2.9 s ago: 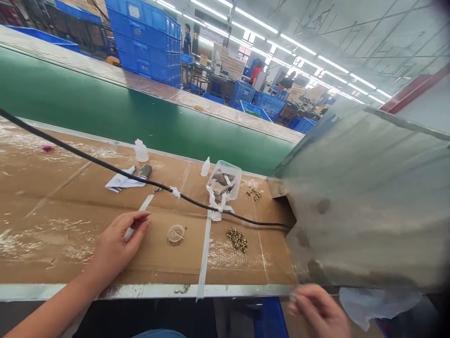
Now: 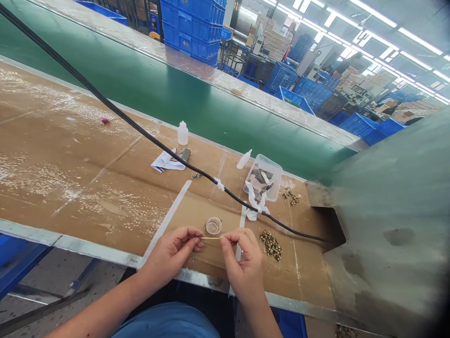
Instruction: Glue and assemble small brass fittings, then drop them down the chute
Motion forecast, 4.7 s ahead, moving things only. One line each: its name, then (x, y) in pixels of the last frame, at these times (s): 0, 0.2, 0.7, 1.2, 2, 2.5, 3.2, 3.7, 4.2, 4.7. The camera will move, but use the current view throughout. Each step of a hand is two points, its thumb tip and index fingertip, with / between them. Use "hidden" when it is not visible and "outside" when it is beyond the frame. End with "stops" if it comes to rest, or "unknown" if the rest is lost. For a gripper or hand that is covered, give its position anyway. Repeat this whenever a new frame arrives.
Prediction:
wooden toothpick applicator: (211, 238) (211, 238) (211, 238) (213, 236) (221, 234) (212, 238) (216, 234) (218, 228) stops
right hand: (227, 239)/(222, 244) (225, 240)/(220, 245) (224, 238)/(220, 241) (227, 242)/(222, 242) (234, 236)/(230, 240) (228, 239)/(223, 244) (233, 235)/(228, 239) (232, 239)/(231, 231) (265, 241)/(260, 237) (269, 232)/(265, 234)

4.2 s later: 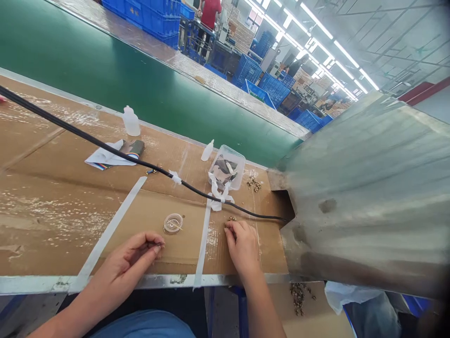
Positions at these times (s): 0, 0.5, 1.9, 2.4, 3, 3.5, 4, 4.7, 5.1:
small dark metal fitting: (160, 246) (163, 243) (169, 255) (169, 256) (171, 262) stops
small brass cap: hidden (228, 222) (173, 253) (172, 255) (175, 260) stops
left hand: (159, 247)/(160, 245) (160, 246)/(165, 240) (165, 256)/(171, 259) (164, 258)/(170, 258) (162, 265)/(171, 266) (165, 263)/(172, 268) stops
right hand: (230, 230)/(226, 227) (232, 221)/(229, 223) (175, 256)/(175, 258) (174, 259)/(174, 262) (178, 263)/(176, 269) stops

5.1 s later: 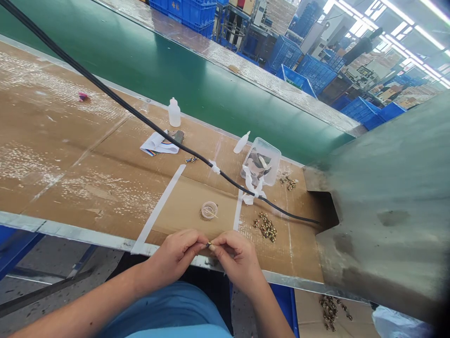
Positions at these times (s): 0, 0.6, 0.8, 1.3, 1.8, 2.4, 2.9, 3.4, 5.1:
left hand: (201, 243)/(207, 249) (202, 244)/(207, 250) (201, 243)/(207, 250) (202, 243)/(206, 251) (202, 244)/(206, 252) (203, 245)/(208, 248) (208, 249)/(206, 257) (208, 249)/(208, 253) (191, 203)/(191, 196)

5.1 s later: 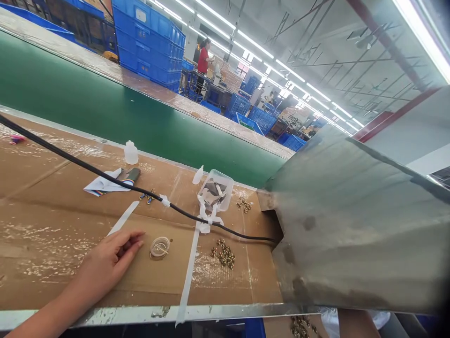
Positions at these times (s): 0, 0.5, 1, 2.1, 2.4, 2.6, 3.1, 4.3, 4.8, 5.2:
wooden toothpick applicator: (163, 249) (163, 249) (163, 249) (163, 249) (163, 249) (163, 249) (163, 249) (154, 263) (142, 272) (154, 262)
small dark metal fitting: hidden hidden (282, 316) (153, 279) (152, 279) (150, 283) (143, 264) (147, 268) stops
left hand: (142, 244)/(144, 236) (143, 246)/(145, 237) (141, 248)/(141, 241) (147, 286)/(155, 278) (151, 283)/(152, 282) (152, 288)/(151, 284) (141, 269)/(147, 266) (143, 273)/(148, 268) stops

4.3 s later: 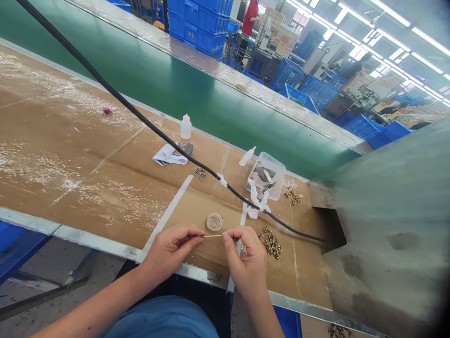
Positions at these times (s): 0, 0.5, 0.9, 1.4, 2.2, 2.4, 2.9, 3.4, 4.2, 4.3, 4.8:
wooden toothpick applicator: (214, 236) (207, 243) (217, 237) (209, 242) (222, 233) (221, 224) (222, 225) (218, 226) (211, 238) (211, 238) (220, 225)
right hand: (228, 236)/(224, 241) (220, 256)/(212, 258) (232, 244)/(227, 245) (224, 251)/(218, 253) (234, 241)/(230, 241) (230, 231)/(226, 231) (235, 233)/(231, 235) (229, 230)/(226, 234) (227, 241)/(223, 247) (229, 241)/(225, 247) (238, 235)/(234, 230)

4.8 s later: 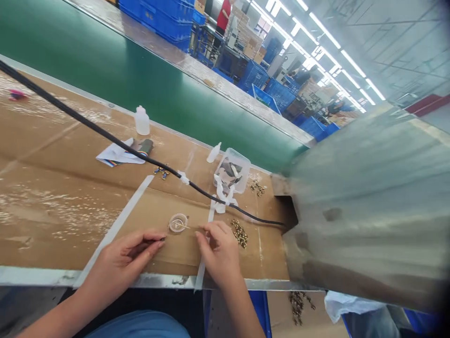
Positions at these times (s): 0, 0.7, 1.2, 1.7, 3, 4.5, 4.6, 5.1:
small dark metal fitting: (163, 239) (166, 240) (166, 240) (165, 241) (167, 241) (176, 252) stops
small brass cap: hidden hidden hidden (235, 231) hidden (201, 245) stops
left hand: (164, 246)/(165, 239) (164, 247)/(164, 238) (163, 249)/(164, 240) (164, 250)/(164, 239) (166, 249)/(167, 240) (173, 257)/(177, 253) stops
right hand: (204, 233)/(200, 229) (229, 233)/(228, 232) (229, 235)/(223, 229) (237, 231)/(237, 228) (237, 227)/(232, 225) (201, 250)/(202, 243) (201, 250)/(202, 242) (204, 253)/(200, 244)

